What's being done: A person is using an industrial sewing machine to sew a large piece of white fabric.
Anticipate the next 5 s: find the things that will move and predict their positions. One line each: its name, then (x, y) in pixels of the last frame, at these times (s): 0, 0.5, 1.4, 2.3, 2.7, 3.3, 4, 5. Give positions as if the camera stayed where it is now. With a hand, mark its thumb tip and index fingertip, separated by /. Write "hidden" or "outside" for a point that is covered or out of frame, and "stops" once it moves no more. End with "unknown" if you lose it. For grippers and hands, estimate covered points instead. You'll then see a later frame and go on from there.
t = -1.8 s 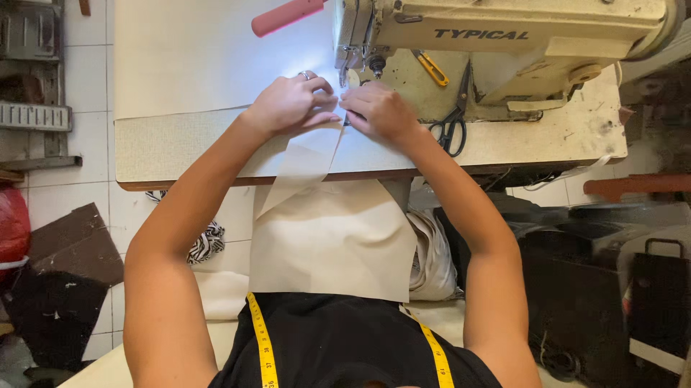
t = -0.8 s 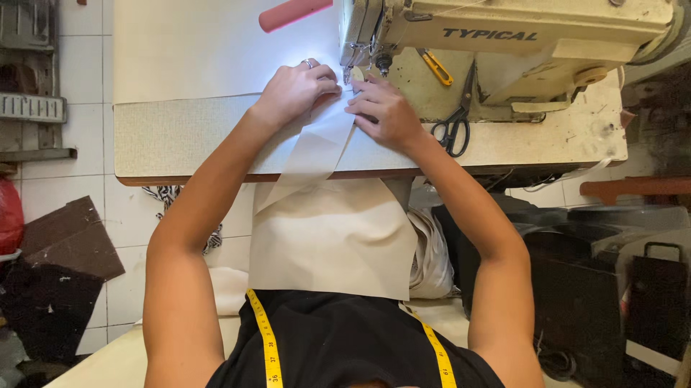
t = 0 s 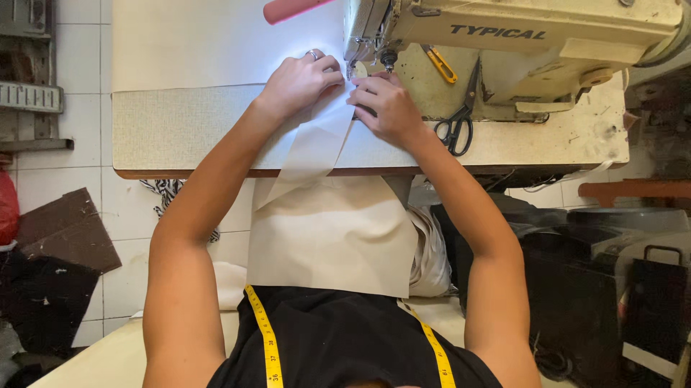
yellow thread snips: (441, 65) (441, 65) (441, 65) (418, 62) (387, 72) (381, 69) stops
right hand: (354, 107)/(350, 103) (353, 106)/(350, 102) (355, 105)/(350, 102) (419, 69)/(407, 59) (375, 82)/(392, 77) (366, 80)/(376, 67) (369, 79)/(388, 70) (365, 72)/(367, 63)

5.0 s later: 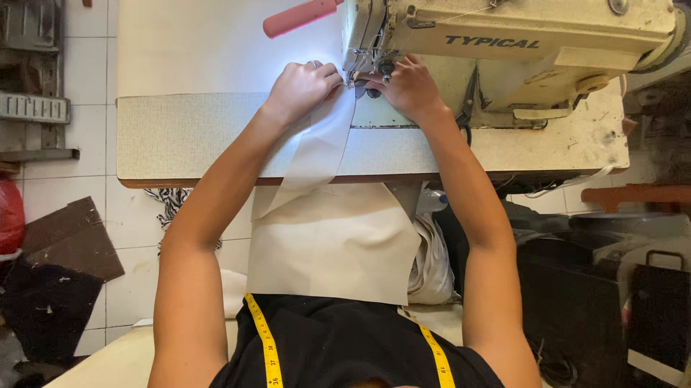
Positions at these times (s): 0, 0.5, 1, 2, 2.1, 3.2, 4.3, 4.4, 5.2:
large white fabric piece: (242, 63) (231, 67) (246, 55) (235, 173) (236, 176) (245, 171) (242, 182) stops
yellow thread snips: (380, 77) (413, 83) stops
left hand: (332, 81)/(326, 84) (327, 92)/(326, 96) (189, 90)/(204, 76) (337, 280)/(316, 279) (339, 278)/(317, 275) (341, 103)/(328, 83) (357, 145)/(358, 107) stops
right hand: (365, 83)/(366, 74) (363, 125)/(375, 131) (306, 200)/(310, 197) (350, 216)/(322, 222) (341, 212)/(330, 230) (335, 223)/(327, 222) (352, 229)/(341, 223) (351, 228)/(340, 222) (349, 229)/(342, 229)

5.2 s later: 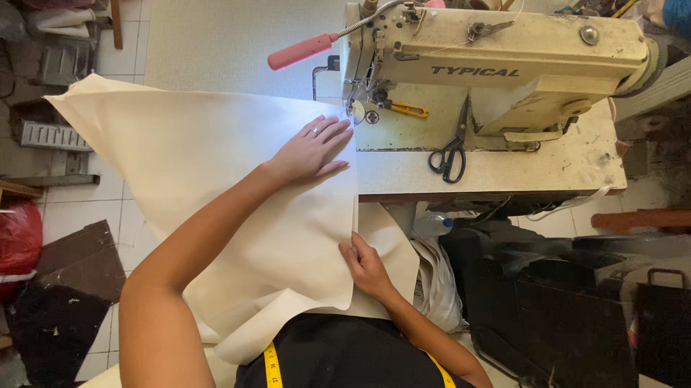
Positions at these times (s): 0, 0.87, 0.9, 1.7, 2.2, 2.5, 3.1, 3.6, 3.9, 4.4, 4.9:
left hand: (348, 164)/(352, 134) (357, 178)/(335, 167) (360, 183)/(331, 174) (337, 210)/(328, 214) (339, 209)/(330, 214) (342, 209)/(335, 216) (345, 209)/(336, 217) (365, 190)/(350, 191) (345, 174)/(347, 149) (342, 176)/(344, 138) (343, 178)/(343, 138)
right hand: (346, 247)/(339, 247) (347, 252)/(336, 252) (345, 252)/(336, 254) (362, 188)/(354, 176) (349, 196)/(344, 190) (349, 198)/(348, 198) (350, 199)/(348, 199) (349, 201)/(349, 201) (350, 197)/(346, 197) stops

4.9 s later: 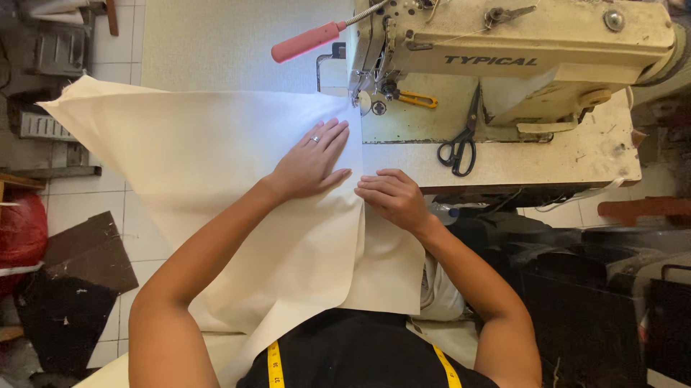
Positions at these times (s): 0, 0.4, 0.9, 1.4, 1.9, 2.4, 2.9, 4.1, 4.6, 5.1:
large white fabric piece: (243, 192) (243, 189) (242, 186) (236, 174) (231, 154) (232, 139) (228, 136) (232, 138) (234, 146) (230, 149)
left hand: (350, 173)/(350, 131) (351, 172)/(351, 129) (351, 167)/(350, 123) (350, 159)/(348, 113) (349, 132)/(346, 86) (348, 108)/(344, 61) (349, 112)/(345, 64) (348, 105)/(348, 73) (329, 210)/(321, 189) (285, 239)/(263, 238)
right hand: (359, 193)/(354, 192) (361, 193)/(355, 191) (360, 187)/(356, 186) (358, 178)/(355, 177) (356, 149)/(355, 148) (357, 129)/(352, 124) (434, 105)/(426, 98) (492, 169)/(494, 153) (327, 214)/(323, 198) (334, 219)/(339, 225)

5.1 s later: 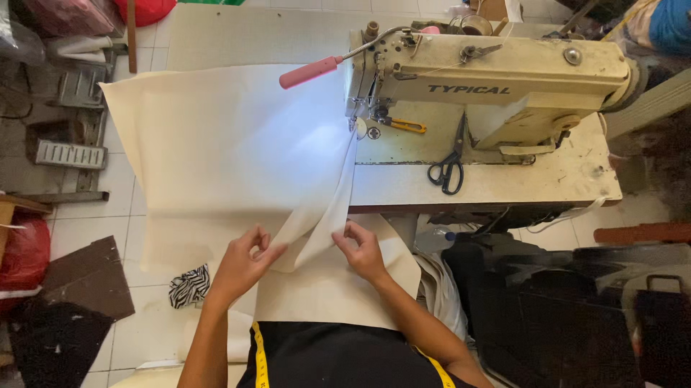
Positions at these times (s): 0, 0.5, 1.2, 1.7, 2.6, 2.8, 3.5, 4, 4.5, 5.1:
large white fabric piece: (240, 167) (238, 168) (249, 184) (253, 181) (250, 180) (251, 180) (248, 184) (246, 181) (254, 181) (254, 176)
left hand: (287, 251)/(267, 250) (278, 249)/(268, 246) (343, 304)/(341, 298) (338, 311)/(340, 308) (338, 309)/(344, 310) (353, 296)/(338, 287) (338, 267)/(321, 280) (346, 263)/(328, 276) (285, 159)/(270, 137) (286, 164)/(284, 130)
right hand: (334, 234)/(338, 240) (327, 267)/(325, 257) (355, 272)/(341, 274) (350, 274)/(352, 287) (351, 272)/(363, 290) (347, 274)/(356, 293) (359, 223)/(352, 219) (350, 209)/(345, 208) (356, 212)/(350, 211) (356, 211)/(350, 208)

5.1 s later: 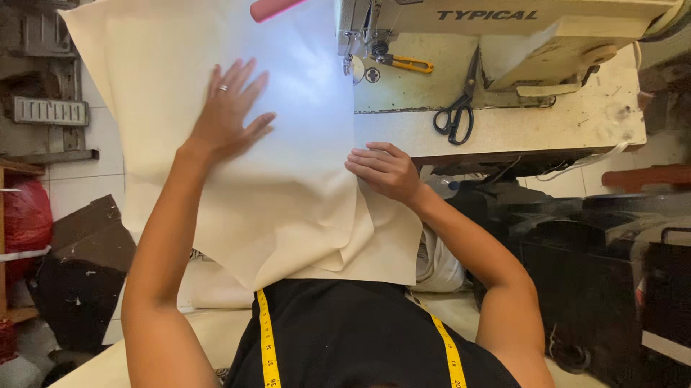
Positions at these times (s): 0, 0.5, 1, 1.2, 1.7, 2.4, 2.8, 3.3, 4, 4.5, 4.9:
large white fabric piece: (238, 131) (237, 132) (232, 123) (231, 115) (230, 98) (229, 96) (240, 56) (245, 59) (236, 74) (227, 79) (228, 83)
sewing machine handwheel: (672, 19) (672, 19) (672, 19) (672, 19) (672, 19) (672, 19) outside outside outside stops
left hand: (273, 116)/(267, 74) (320, 158)/(333, 128) (319, 138)/(330, 109) (317, 126)/(329, 97) (314, 93)/(327, 64) (310, 79)/(326, 51) (316, 78)/(332, 53) (319, 74)/(335, 50) (319, 85)/(325, 68) (319, 185)/(315, 170) (303, 215)/(298, 200)
right hand: (354, 167)/(347, 164) (357, 167)/(349, 167) (354, 146)/(348, 147) (353, 134)/(348, 134) (351, 101)/(344, 101) (351, 91)/(342, 86) outside unknown

